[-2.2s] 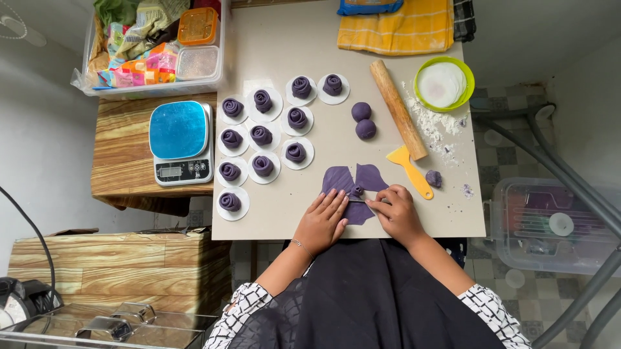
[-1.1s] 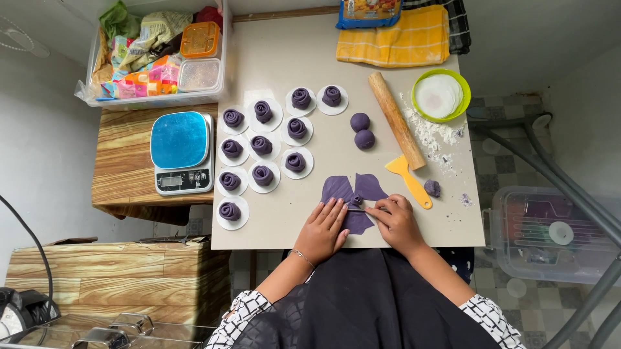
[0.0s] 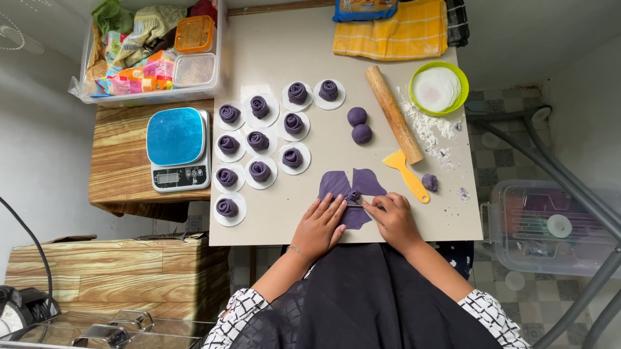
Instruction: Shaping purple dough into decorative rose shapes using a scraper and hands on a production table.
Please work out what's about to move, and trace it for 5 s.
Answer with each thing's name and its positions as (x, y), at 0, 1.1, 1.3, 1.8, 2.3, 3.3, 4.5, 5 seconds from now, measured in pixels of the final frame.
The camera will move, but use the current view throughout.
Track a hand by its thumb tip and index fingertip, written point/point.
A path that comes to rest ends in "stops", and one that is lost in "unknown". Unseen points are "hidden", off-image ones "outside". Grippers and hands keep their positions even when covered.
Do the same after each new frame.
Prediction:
left hand: (345, 226)/(347, 202) (345, 200)/(319, 176) (344, 202)/(315, 178) (345, 204)/(316, 179) (337, 201)/(318, 178) (336, 206)/(322, 181) stops
right hand: (376, 208)/(364, 204) (379, 209)/(366, 206) (378, 210)/(365, 210) (374, 213)/(366, 212) stops

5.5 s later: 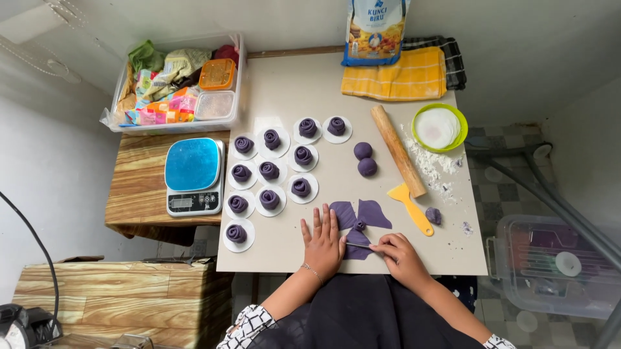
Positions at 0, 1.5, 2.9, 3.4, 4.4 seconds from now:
right hand: (381, 250)/(369, 245) (379, 254)/(373, 255) (380, 259)/(372, 259) (382, 257)/(372, 254) (379, 263)/(373, 263)

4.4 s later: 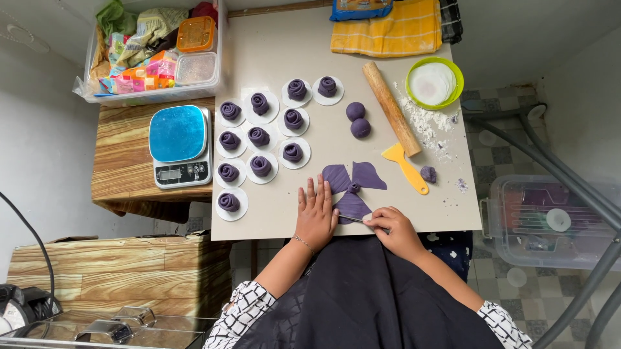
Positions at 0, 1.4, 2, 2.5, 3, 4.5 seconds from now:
thin metal rod: (361, 221) (359, 226) (360, 227) (359, 229) (391, 198) (392, 175)
left hand: (337, 211)/(328, 184) (331, 214)/(317, 188) (331, 219)/(317, 192) (329, 222)/(315, 196) (339, 219)/(310, 187) (346, 223)/(314, 183)
right hand: (373, 225)/(366, 225) (372, 230)/(366, 230) (373, 231)/(365, 229) (373, 232)/(364, 233) (404, 204)/(401, 196) (412, 189)/(421, 186)

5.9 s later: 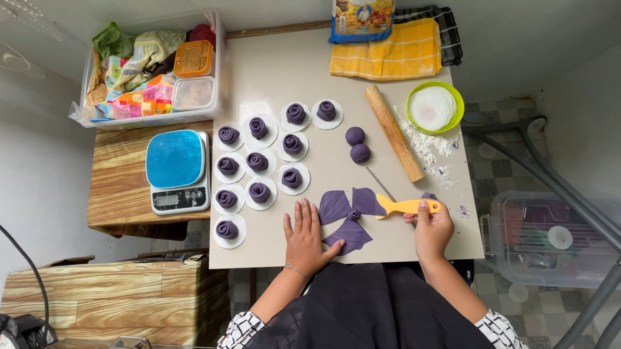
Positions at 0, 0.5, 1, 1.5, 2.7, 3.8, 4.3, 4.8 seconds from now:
yellow plastic scraper: (408, 207) (399, 195) (390, 185) (384, 181) (405, 213) stops
left hand: (345, 243)/(314, 205) (344, 244)/(314, 206) (343, 243)/(313, 206) (337, 232)/(313, 202) (364, 200)/(367, 198) (358, 201)/(359, 194) (351, 201)/(354, 191) (351, 214)/(351, 209)
right hand: (428, 202)/(426, 203) (412, 189)/(410, 189) (396, 177)/(396, 177) (386, 175)/(384, 172) (409, 210)/(418, 200) (369, 214)/(373, 208) (363, 222)/(365, 217) (357, 230)/(362, 227)

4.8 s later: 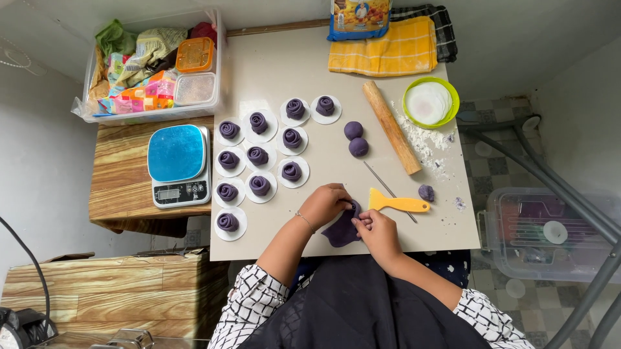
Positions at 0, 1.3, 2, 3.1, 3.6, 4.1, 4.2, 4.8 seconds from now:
left hand: (349, 205)/(350, 200) (347, 219)/(345, 199) (349, 215)/(348, 194) (346, 209)/(344, 183) (338, 219)/(336, 211) (358, 238)/(342, 211) stops
right hand: (355, 221)/(361, 219) (364, 218)/(356, 215) (355, 217)/(354, 202) stops

